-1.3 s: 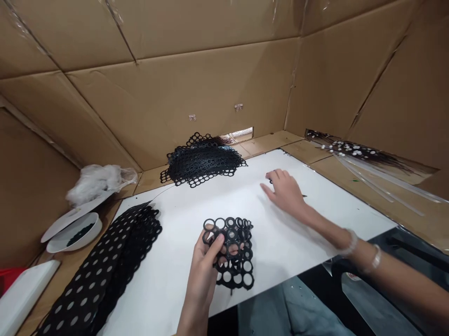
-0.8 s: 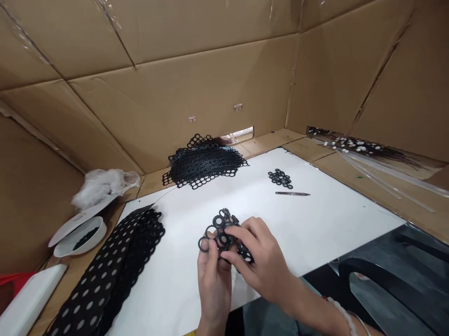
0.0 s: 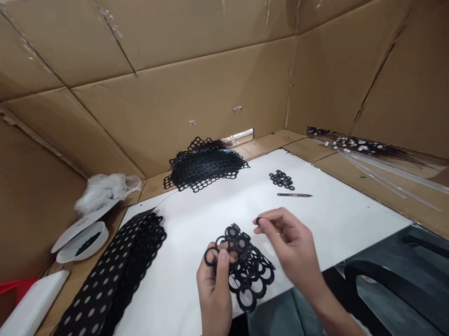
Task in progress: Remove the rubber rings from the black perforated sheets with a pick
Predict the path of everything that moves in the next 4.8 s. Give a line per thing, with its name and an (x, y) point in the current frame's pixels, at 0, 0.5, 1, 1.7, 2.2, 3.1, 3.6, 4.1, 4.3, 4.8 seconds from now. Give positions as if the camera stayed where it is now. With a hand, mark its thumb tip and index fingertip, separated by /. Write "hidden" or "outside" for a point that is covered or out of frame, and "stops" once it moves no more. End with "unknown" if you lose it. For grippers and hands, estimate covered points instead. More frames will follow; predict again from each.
black rubber lattice sheet: (243, 263) (246, 266) (253, 260) (237, 269) (239, 269) (243, 269) (240, 261) (242, 270) stops
small black rubber ring: (258, 221) (239, 233) (255, 227) (279, 174) hidden hidden hidden hidden hidden hidden
left hand: (223, 246)/(225, 259) (240, 254)/(241, 278) (253, 252)/(255, 272) (224, 249)/(219, 254) unknown
right hand: (266, 218)/(264, 224) (240, 244)/(236, 235) (253, 225)/(253, 235) (272, 178)/(274, 175) (254, 208)/(257, 210) (243, 227)/(250, 251) (250, 218)/(252, 240) (239, 235)/(254, 255) (241, 226)/(244, 252) (243, 218)/(242, 231)

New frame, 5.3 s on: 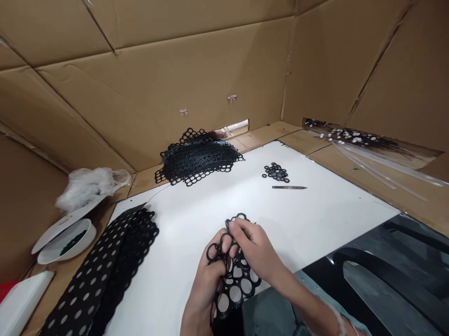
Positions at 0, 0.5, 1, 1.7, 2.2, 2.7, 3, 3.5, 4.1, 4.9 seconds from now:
black rubber lattice sheet: (233, 273) (233, 265) (237, 266) (236, 268) (240, 271) (221, 266) (226, 262) (250, 275) (252, 283) (250, 287)
bunch of black rubber rings: hidden hidden hidden (250, 228) hidden hidden hidden hidden (259, 228) hidden
left hand: (229, 266)/(225, 251) (231, 252)/(219, 249) (230, 262)/(228, 259) (230, 264)/(213, 257) (240, 261)/(227, 258) (210, 241)/(221, 238) (202, 245)/(206, 251) (245, 253)/(241, 259) (241, 249)/(240, 273) (243, 239)/(252, 252)
right hand: (228, 222)/(235, 243) (237, 216)/(249, 236) (227, 235)/(249, 248) (245, 209)/(246, 234) (237, 224)/(242, 248) (244, 217)/(245, 241) (248, 212)/(245, 238) (231, 238)/(244, 255) (242, 217)/(252, 245) (231, 239)/(248, 252)

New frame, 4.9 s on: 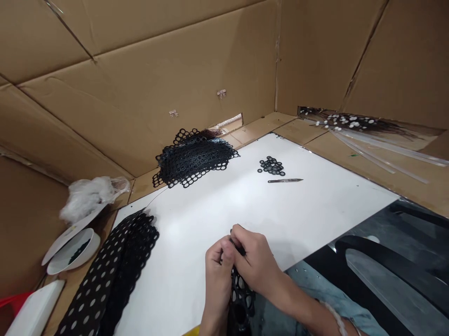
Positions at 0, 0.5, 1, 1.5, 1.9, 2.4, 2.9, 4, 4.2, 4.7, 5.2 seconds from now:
black rubber lattice sheet: (241, 289) (241, 283) (242, 278) (234, 277) (231, 279) (235, 274) (235, 276) (238, 283) (240, 284) (245, 281) (245, 294)
bunch of black rubber rings: hidden hidden hidden (242, 225) (256, 174) (260, 169) hidden hidden hidden hidden hidden
left hand: (232, 242)/(244, 253) (219, 239)/(224, 266) (227, 238)/(232, 264) (215, 241)/(221, 265) (219, 232)/(220, 255) (230, 238)/(237, 249) (229, 239)/(237, 235) (230, 248)/(237, 250) (227, 259)/(233, 258) (228, 258)/(218, 261) (236, 261)/(232, 261)
right hand: (222, 241)/(240, 253) (231, 226)/(242, 248) (231, 224)/(235, 243) (239, 210)/(241, 233) (248, 174)/(257, 187) (251, 199)/(253, 196) (231, 246)/(244, 253) (225, 243)/(244, 253) (229, 245)/(245, 261) (246, 211)/(247, 224) (218, 263)/(244, 255)

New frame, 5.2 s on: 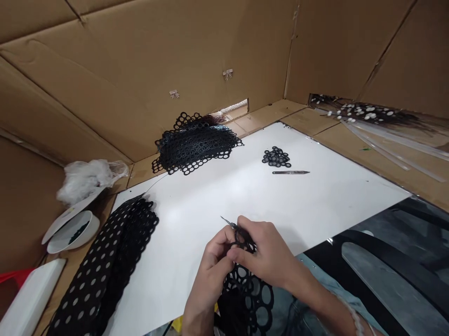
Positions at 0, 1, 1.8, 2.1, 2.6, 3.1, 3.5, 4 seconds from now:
black rubber lattice sheet: (247, 285) (251, 271) (235, 263) (242, 261) (231, 248) (218, 245) (216, 255) (160, 193)
bunch of black rubber rings: hidden hidden (280, 202) (274, 151) hidden hidden hidden hidden
left hand: (238, 251)/(234, 251) (236, 259)/(235, 255) (220, 256)/(208, 265) (221, 263)/(212, 250) (218, 241)/(206, 205) (198, 232)/(189, 204) (208, 244)/(197, 210) (159, 233)/(135, 230)
right hand: (219, 253)/(246, 245) (249, 206)/(254, 230) (275, 181)/(280, 206) (273, 153)/(278, 166) (245, 166)/(249, 157) (243, 209)/(233, 196) (237, 174)/(235, 171) (128, 167)/(141, 158)

